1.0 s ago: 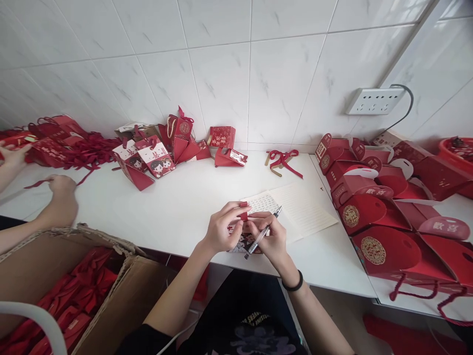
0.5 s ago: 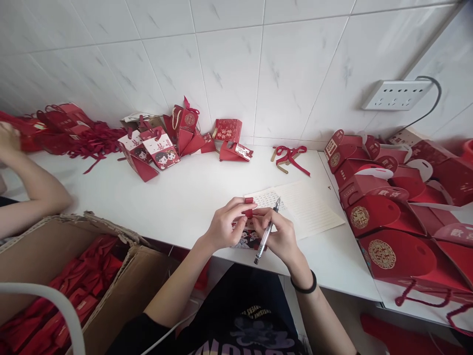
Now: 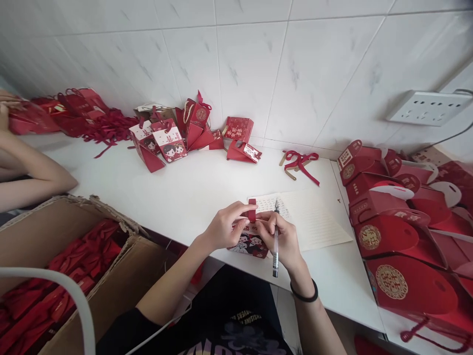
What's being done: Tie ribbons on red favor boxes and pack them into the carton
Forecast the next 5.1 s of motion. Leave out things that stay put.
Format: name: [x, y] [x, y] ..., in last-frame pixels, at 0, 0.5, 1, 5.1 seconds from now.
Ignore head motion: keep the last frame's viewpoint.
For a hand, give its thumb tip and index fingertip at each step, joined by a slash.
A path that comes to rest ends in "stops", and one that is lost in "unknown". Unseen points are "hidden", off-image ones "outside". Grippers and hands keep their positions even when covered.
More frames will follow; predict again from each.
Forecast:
clear pen with black grip: [276, 240] [278, 241] [276, 250] [113, 285]
red favor box with cartoon faces: [251, 238] [252, 240] [243, 258] hidden
left hand: [247, 221]/[259, 209] [246, 223]/[261, 214] [245, 238]/[243, 228] unknown
right hand: [259, 223]/[272, 235] [260, 227]/[276, 236] [249, 238]/[272, 240] [103, 270]/[114, 281]

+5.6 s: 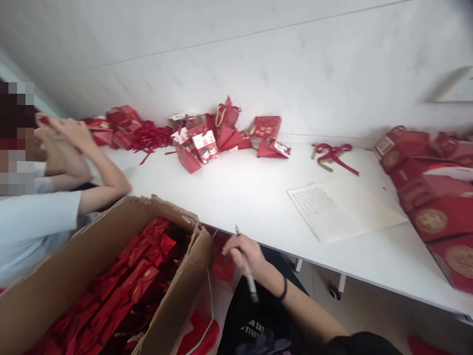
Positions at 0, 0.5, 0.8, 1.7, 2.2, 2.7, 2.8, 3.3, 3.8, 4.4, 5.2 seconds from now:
clear pen with black grip: [247, 266] [371, 214] [357, 201] [358, 202] [359, 202] [359, 202] [359, 202] [373, 196] [376, 194] [369, 194] [372, 195]
red favor box with white wedding portrait flap: [273, 149] [273, 149] [273, 149] [273, 149] [273, 149] [273, 149] [273, 149] [273, 149] [273, 149] [271, 147] [265, 188]
right hand: [234, 248]/[228, 253] [350, 201]/[342, 208] [330, 192]/[332, 199] [326, 199]/[339, 208] [327, 202]/[340, 209] [328, 201]/[340, 209] [328, 202]/[341, 209] [344, 195]/[360, 202] [350, 182]/[353, 194] [347, 182]/[347, 194] [350, 182]/[343, 192]

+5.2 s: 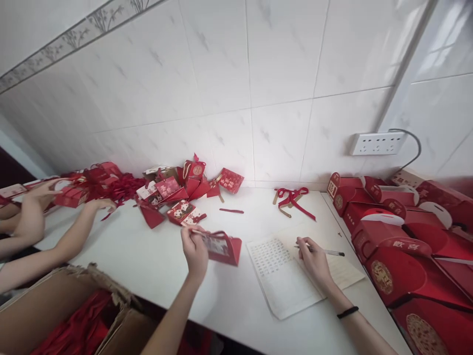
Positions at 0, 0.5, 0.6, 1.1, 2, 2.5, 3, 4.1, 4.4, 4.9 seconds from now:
clear pen with black grip: [320, 250] [267, 296] [262, 292] [250, 301] [239, 313] [241, 314] [254, 315] [256, 308] [257, 316] [258, 310]
red favor box with white wedding portrait flap: [220, 247] [235, 290] [231, 291] [229, 299] [227, 302] [226, 299] [229, 300] [227, 297] [227, 301] [227, 306]
left hand: [197, 233]/[201, 230] [216, 281]/[215, 275] [218, 289]/[214, 283] [218, 289]/[217, 280] [218, 272]/[226, 270] [215, 283]/[227, 257] [218, 287]/[229, 258] [222, 284]/[215, 261] [224, 293]/[222, 273] [219, 292]/[220, 284]
right hand: [297, 236]/[297, 247] [240, 271]/[241, 266] [238, 266]/[239, 262] [226, 271]/[229, 269] [225, 285]/[226, 289] [229, 282]/[228, 294] [231, 284]/[238, 293] [232, 282]/[242, 290] [232, 285]/[244, 292] [228, 273]/[241, 278]

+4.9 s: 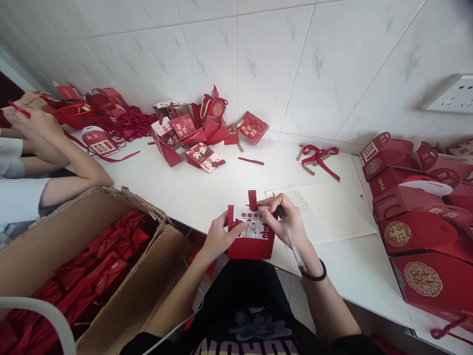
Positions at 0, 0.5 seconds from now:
clear pen with black grip: [290, 238] [299, 226]
red favor box with white wedding portrait flap: [251, 233] [248, 245]
left hand: [246, 222]/[243, 217] [231, 219]/[238, 212]
right hand: [262, 208]/[274, 213] [263, 198]/[279, 207]

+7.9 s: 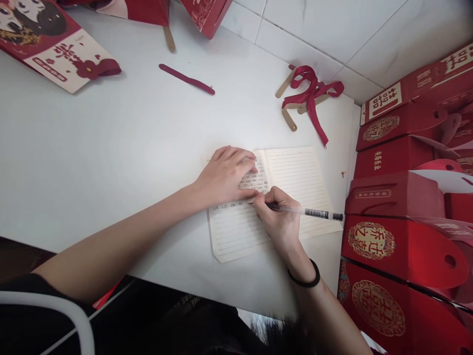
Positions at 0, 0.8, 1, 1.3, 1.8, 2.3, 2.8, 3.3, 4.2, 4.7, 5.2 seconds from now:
clear pen with black grip: [299, 210] [301, 210] [309, 214] [320, 202] [309, 202] [306, 200] [309, 201] [299, 264] hidden outside outside
red and white favor box with cartoon faces: [49, 41] [49, 41] [49, 41] [49, 41] [49, 41] [29, 37] [14, 10] [134, 219] [99, 274] [97, 268] [103, 259]
left hand: [256, 191]/[254, 175] [257, 191]/[254, 175] [257, 192]/[254, 175] [250, 178]/[251, 174] [120, 94]/[92, 56] [66, 84]/[48, 52] outside [12, 234]/[48, 235] outside/[19, 287] unknown
right hand: [260, 194]/[271, 213] [263, 195]/[274, 212] [272, 192]/[282, 210] [287, 181]/[298, 201] [276, 182]/[280, 200] [273, 186]/[280, 200] [276, 184]/[282, 198] [280, 214]/[253, 198] unknown

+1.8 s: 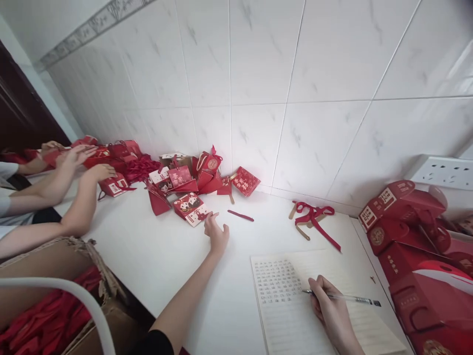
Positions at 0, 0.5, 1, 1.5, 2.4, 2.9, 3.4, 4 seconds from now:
clear pen with black grip: [342, 297] [337, 293] [338, 293] [335, 336] [218, 340] outside outside [211, 354]
red and white favor box with cartoon faces: [191, 208] [190, 206] [195, 202] [220, 298] [213, 323] [207, 324] [207, 323] [208, 320]
left hand: [220, 225]/[216, 213] [200, 222]/[198, 212] [195, 198]/[192, 195] [209, 278]/[209, 285] [213, 294]/[212, 298] [210, 294]/[207, 301] [206, 296]/[215, 290] [201, 302]/[217, 297]
right hand: [307, 275]/[321, 298] [304, 277]/[319, 296] [305, 275]/[319, 294] [301, 280]/[291, 282] [202, 285]/[220, 292] [210, 315]/[218, 321] stops

